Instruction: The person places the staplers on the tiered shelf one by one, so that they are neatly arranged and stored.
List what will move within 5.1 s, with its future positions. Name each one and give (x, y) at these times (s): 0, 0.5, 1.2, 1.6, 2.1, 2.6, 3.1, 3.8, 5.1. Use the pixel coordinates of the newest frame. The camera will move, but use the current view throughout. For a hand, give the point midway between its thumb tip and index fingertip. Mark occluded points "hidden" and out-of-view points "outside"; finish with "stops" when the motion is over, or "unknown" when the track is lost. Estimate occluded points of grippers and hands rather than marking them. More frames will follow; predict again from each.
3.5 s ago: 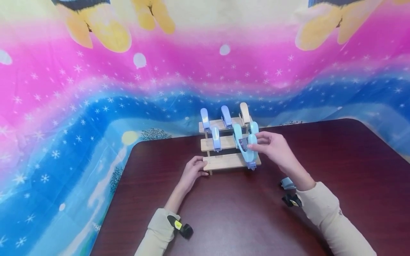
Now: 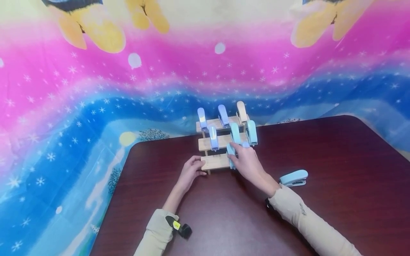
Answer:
light blue stapler: (294, 178) (294, 178) (294, 178) (294, 178) (294, 180) (283, 174) (283, 172) (277, 161) (277, 151)
right hand: (230, 149) (235, 149) (260, 132) (269, 142) (291, 168) (281, 158) (280, 163) (277, 156) (280, 145)

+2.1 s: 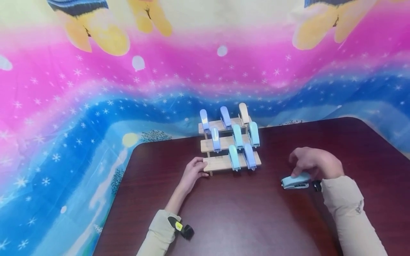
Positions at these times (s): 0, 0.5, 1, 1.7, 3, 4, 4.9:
light blue stapler: (296, 181) (286, 175) (285, 173) (280, 162) (280, 152) (274, 132) (245, 137)
right hand: (293, 169) (284, 160) (282, 164) (280, 158) (283, 146) (281, 124) (252, 128)

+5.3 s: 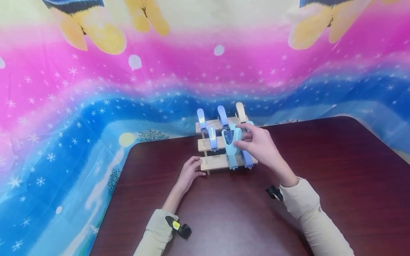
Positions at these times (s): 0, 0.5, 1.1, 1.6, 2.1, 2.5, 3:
light blue stapler: (231, 141) (222, 151) (214, 161) (213, 162) (211, 162) (209, 161) (207, 161)
right hand: (237, 135) (225, 144) (216, 154) (214, 156) (211, 156) (208, 155) (205, 157)

